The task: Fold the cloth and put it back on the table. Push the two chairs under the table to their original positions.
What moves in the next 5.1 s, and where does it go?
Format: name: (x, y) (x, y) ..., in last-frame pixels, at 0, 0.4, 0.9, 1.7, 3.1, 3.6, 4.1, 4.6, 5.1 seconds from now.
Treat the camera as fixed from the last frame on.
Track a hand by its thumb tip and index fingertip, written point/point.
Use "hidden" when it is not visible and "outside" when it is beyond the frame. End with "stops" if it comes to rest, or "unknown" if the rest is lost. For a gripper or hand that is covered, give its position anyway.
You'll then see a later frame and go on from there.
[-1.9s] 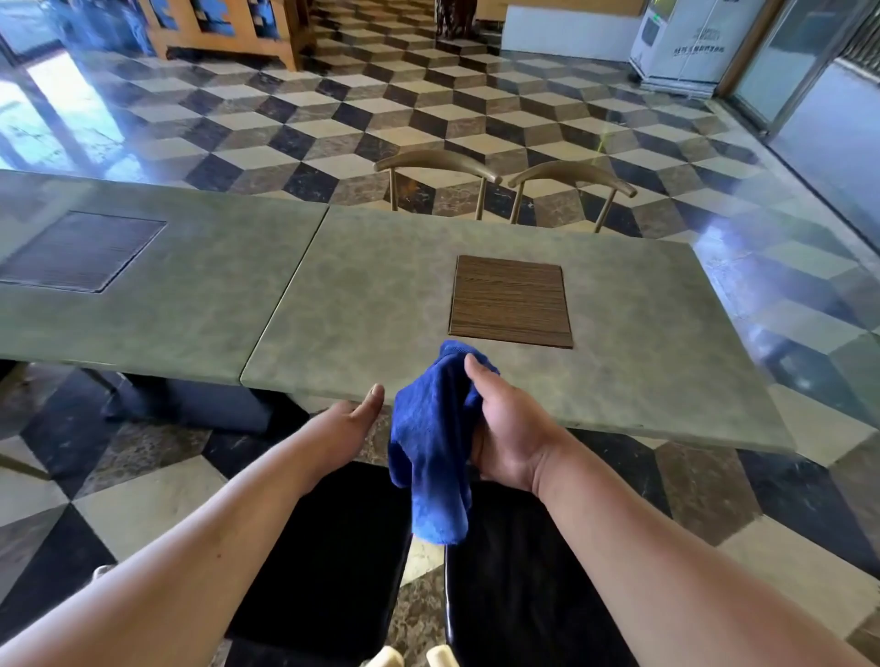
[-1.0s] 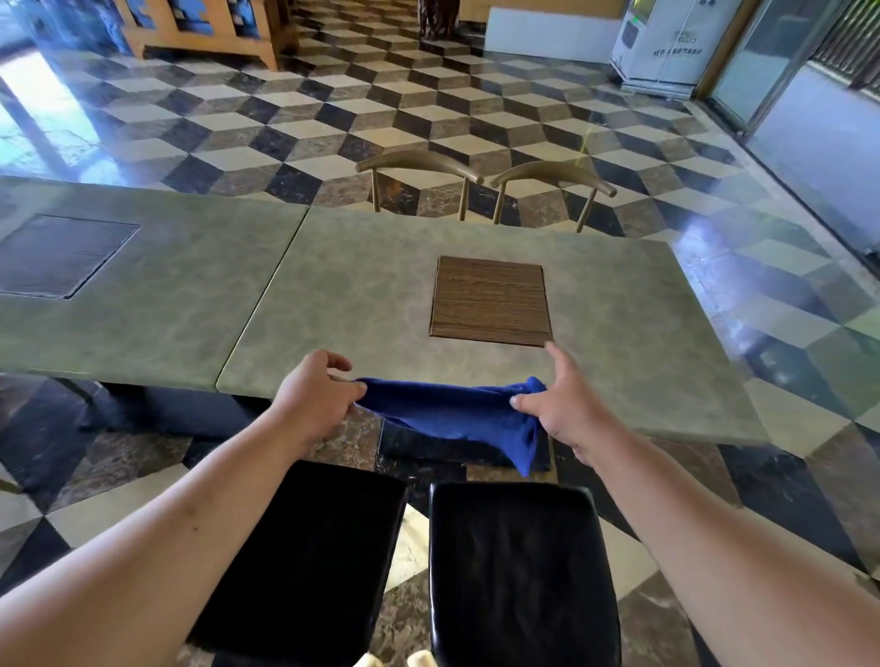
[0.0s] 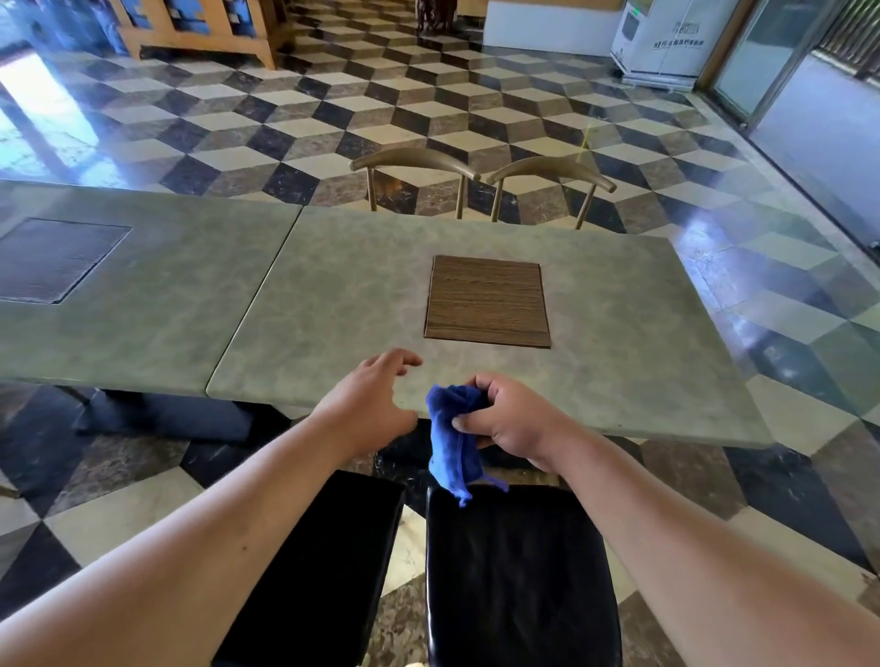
blue cloth: (454, 437) (449, 421) (457, 365) stops
wooden chair with black seat: (316, 578) (316, 578) (316, 578) (316, 578) (279, 586) (277, 557) (290, 474) (286, 450) (307, 450)
left hand: (409, 418)/(424, 368) (423, 415)/(416, 399) (444, 349)/(409, 299) (375, 450)/(361, 381) outside outside/(117, 663) (164, 528)/(177, 520) (150, 469)/(163, 466) (188, 460)/(196, 455)
right hand: (456, 425)/(455, 407) (481, 408)/(480, 396) (485, 329)/(510, 308) (412, 461)/(446, 388) outside outside (298, 527)/(284, 523) (275, 484)/(266, 474) (302, 472)/(292, 465)

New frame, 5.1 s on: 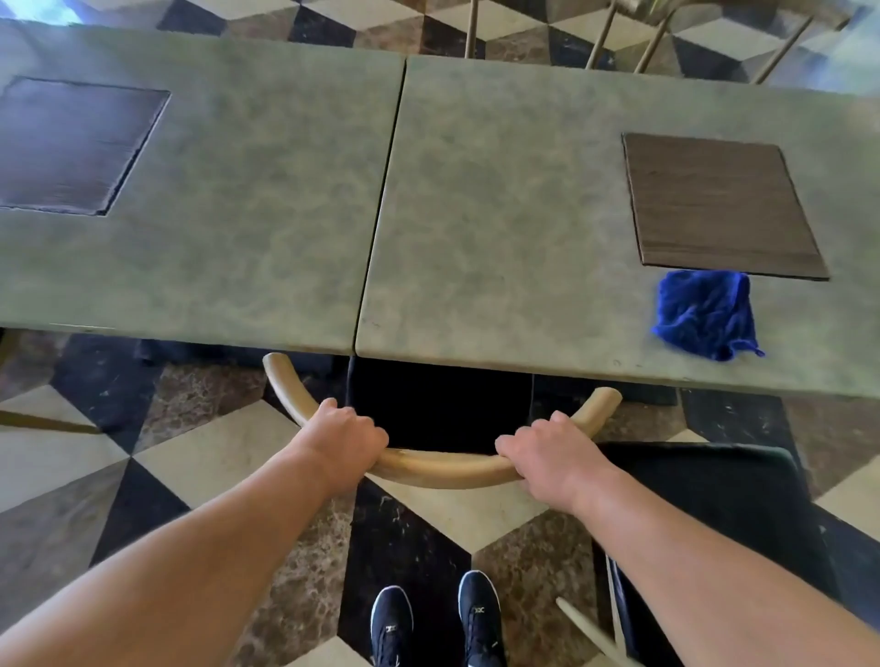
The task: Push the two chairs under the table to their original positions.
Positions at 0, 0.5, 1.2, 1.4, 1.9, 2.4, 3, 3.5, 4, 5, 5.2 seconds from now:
wooden chair with black seat: (722, 529) (722, 529) (722, 529) (722, 529) (722, 529) (722, 529) (697, 552) (685, 496) (667, 429) (644, 418) (647, 424)
left hand: (358, 448)/(366, 441) (370, 481)/(372, 458) (582, 596)/(569, 467) outside/(701, 521) outside outside outside outside (775, 544)/(786, 538) (755, 522)/(747, 497) (739, 531)/(729, 499)
right hand: (524, 468)/(515, 462) (506, 491)/(505, 468) (609, 604)/(616, 497) outside/(777, 564) outside outside outside outside outside outside outside

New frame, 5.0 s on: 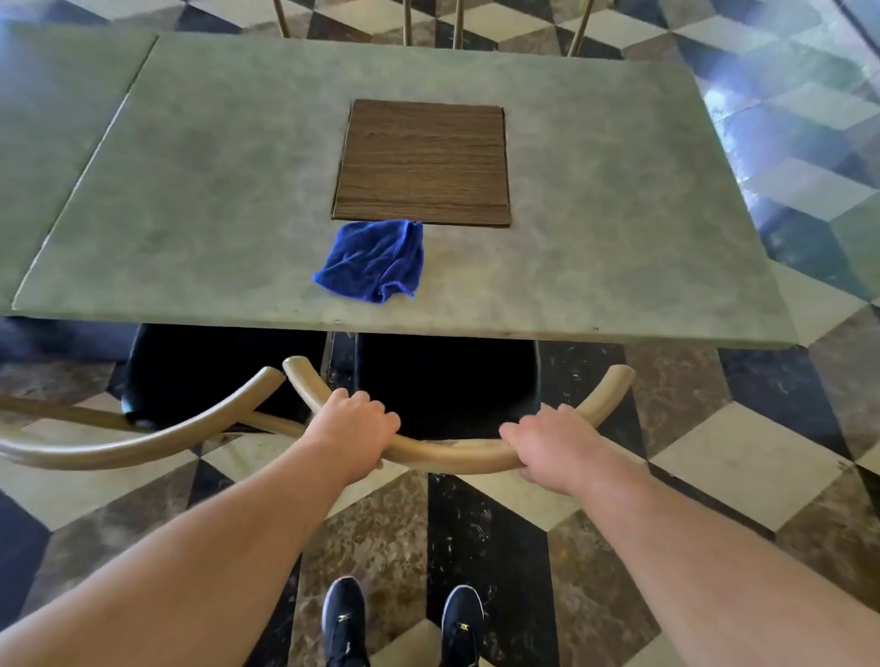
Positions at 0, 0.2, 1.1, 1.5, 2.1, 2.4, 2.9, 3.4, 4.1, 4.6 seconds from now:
wooden chair with black seat: (223, 374) (223, 374) (198, 372) (188, 370) (173, 369) (117, 359) stops
left hand: (381, 450)/(383, 427) (357, 458)/(366, 431) (200, 423)/(213, 395) (204, 419)/(215, 390) (221, 428)/(225, 394) (294, 365)/(283, 284) outside/(785, 77) outside outside outside
right hand: (518, 459)/(518, 448) (515, 483)/(518, 470) (323, 424)/(327, 404) (327, 420)/(336, 401) (315, 423)/(340, 391) (310, 383)/(365, 292) outside outside outside outside

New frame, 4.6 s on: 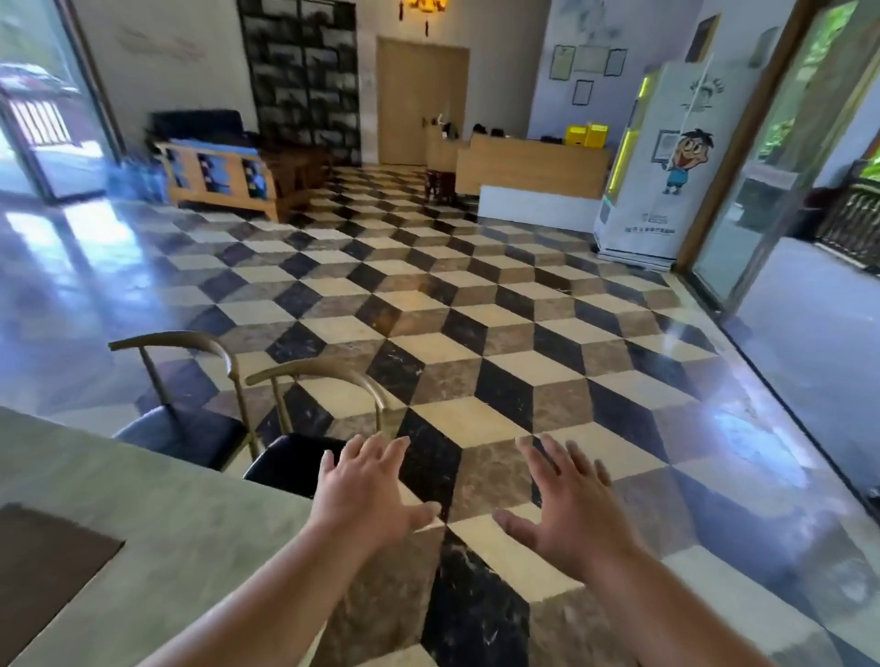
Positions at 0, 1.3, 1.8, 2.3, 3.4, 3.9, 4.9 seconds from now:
wooden chair with black seat: (300, 465) (300, 465) (300, 465) (300, 465) (310, 474) (304, 481) (266, 554)
left hand: (441, 501)/(404, 428) (420, 253)/(387, 240) (348, 271)/(308, 275) (301, 295)/(266, 305) (331, 356)/(337, 390) (351, 376)/(343, 380) (313, 435)/(301, 442)
right hand: (499, 505)/(524, 433) (435, 248)/(423, 226) (364, 267)/(334, 247) (308, 280)/(272, 270) (322, 357)/(306, 383) (303, 366)/(305, 370) (258, 427)/(261, 435)

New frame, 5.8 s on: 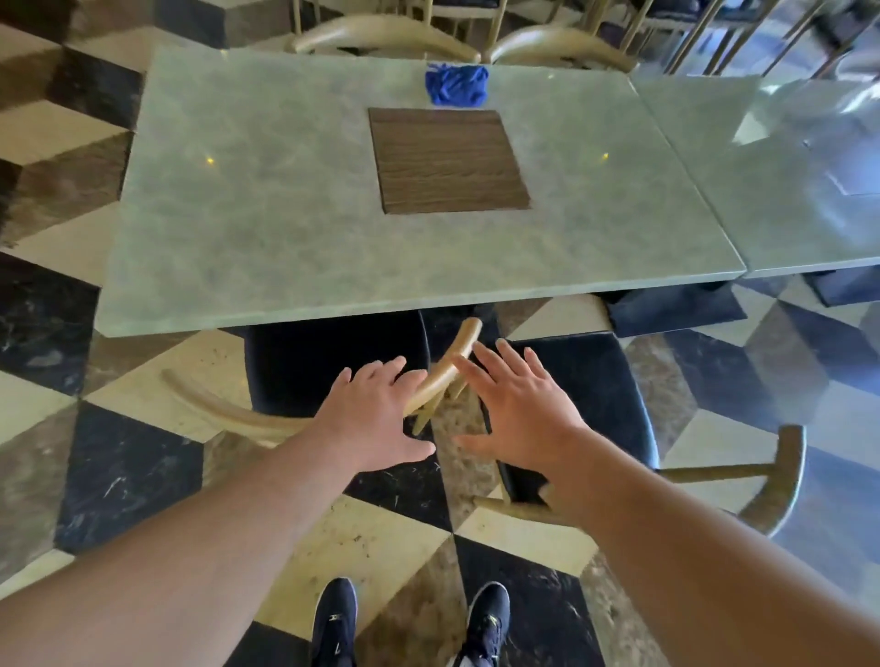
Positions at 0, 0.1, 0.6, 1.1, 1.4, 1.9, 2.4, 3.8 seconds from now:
wooden chair with black seat: (584, 406) (584, 406) (584, 406) (575, 420) (572, 401) (548, 342) (542, 344) (539, 344)
left hand: (436, 443)/(423, 365) (494, 456)/(477, 372) (746, 540)/(696, 454) (667, 547)/(670, 533) (664, 503)/(670, 488) (605, 382)/(612, 378) (605, 378)/(603, 371) (445, 378)/(440, 339)
right hand: (451, 435)/(458, 347) (502, 447)/(512, 354) (772, 547)/(750, 455) (768, 524)/(759, 527) (764, 484)/(762, 484) (698, 380)/(696, 375) (678, 372)/(675, 366) (544, 379)/(542, 361)

